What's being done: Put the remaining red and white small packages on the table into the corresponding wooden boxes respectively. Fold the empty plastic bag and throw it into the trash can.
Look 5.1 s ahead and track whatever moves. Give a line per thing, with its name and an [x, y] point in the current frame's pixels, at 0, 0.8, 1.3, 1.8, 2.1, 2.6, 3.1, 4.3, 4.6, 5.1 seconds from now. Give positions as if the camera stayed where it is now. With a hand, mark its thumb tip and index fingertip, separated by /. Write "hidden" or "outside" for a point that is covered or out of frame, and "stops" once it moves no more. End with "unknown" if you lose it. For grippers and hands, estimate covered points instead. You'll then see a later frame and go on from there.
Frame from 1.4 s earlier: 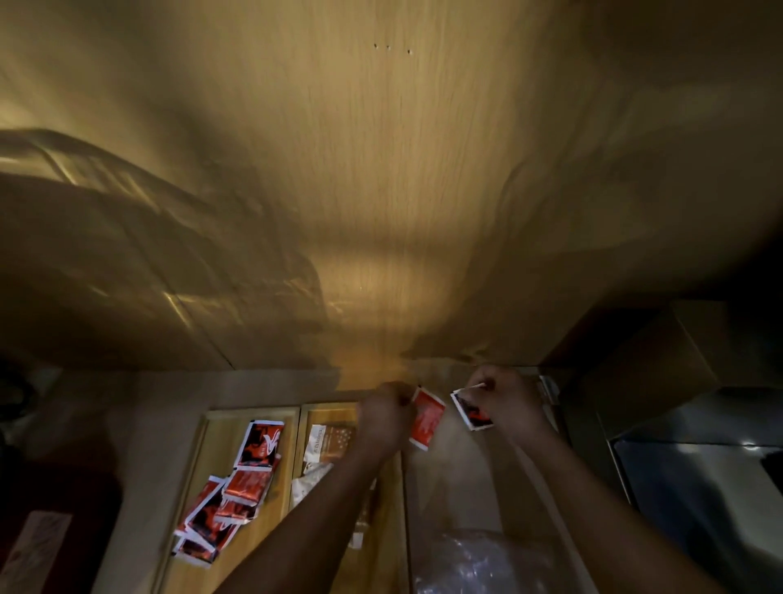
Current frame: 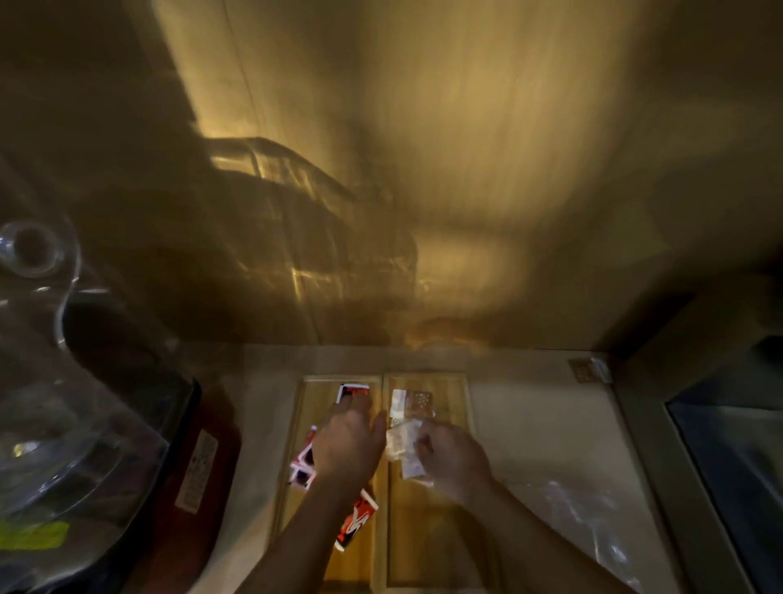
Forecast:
brown and white small packet: [590, 369] [562, 378] [543, 384] [526, 397] [500, 421] [450, 523] [444, 530] stops
clear plastic zip bag: [575, 529] [575, 529] [575, 529] [575, 529] [575, 529] [575, 529] [553, 547] [587, 538] [566, 544] [561, 552]
left hand: [383, 403]/[372, 401] [481, 424]/[457, 407] [482, 434]/[459, 403] [483, 435]/[460, 406] [469, 414]/[459, 378] [432, 556]/[412, 517] [439, 552]/[417, 532] [606, 542]/[600, 548] [563, 553]/[572, 539] [545, 541]/[551, 531]
right hand: [417, 433]/[415, 435] [560, 365]/[582, 353] [525, 397]/[522, 383] [522, 394]/[526, 382] [498, 417]/[508, 425] [456, 529]/[460, 527] [558, 550]/[552, 557] [625, 592]/[622, 581] [625, 566]/[607, 556] [623, 523]/[601, 528]

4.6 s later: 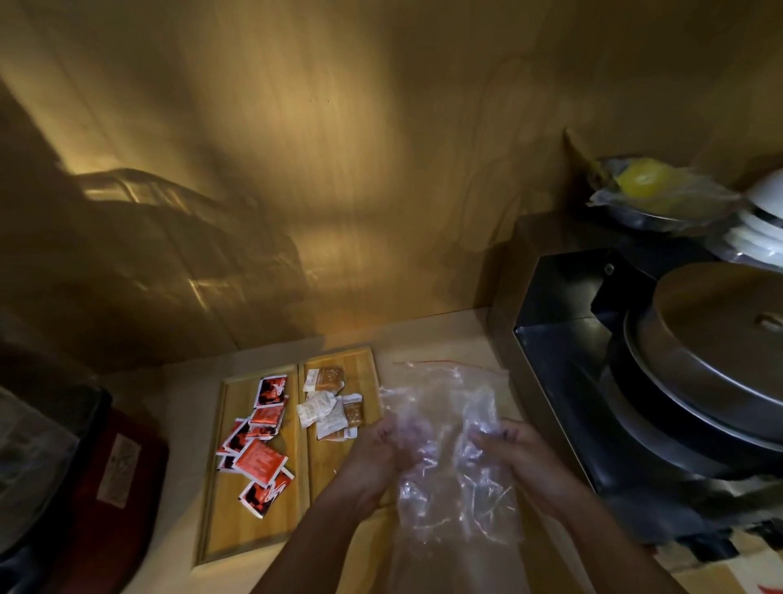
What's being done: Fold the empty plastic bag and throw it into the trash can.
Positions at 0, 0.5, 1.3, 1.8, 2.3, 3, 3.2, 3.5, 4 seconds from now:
clear plastic zip bag: [448, 451] [445, 456] [433, 437] [459, 464] [428, 471] [294, 575] outside outside outside
left hand: [424, 444]/[430, 432] [409, 438]/[413, 430] [409, 449]/[407, 450] [375, 443]/[397, 446] [409, 475]/[417, 465] outside outside outside outside
right hand: [460, 435]/[461, 440] [462, 410]/[450, 419] [450, 402]/[445, 411] [460, 431]/[450, 422] [459, 442]/[454, 440] outside/[284, 556] outside outside outside

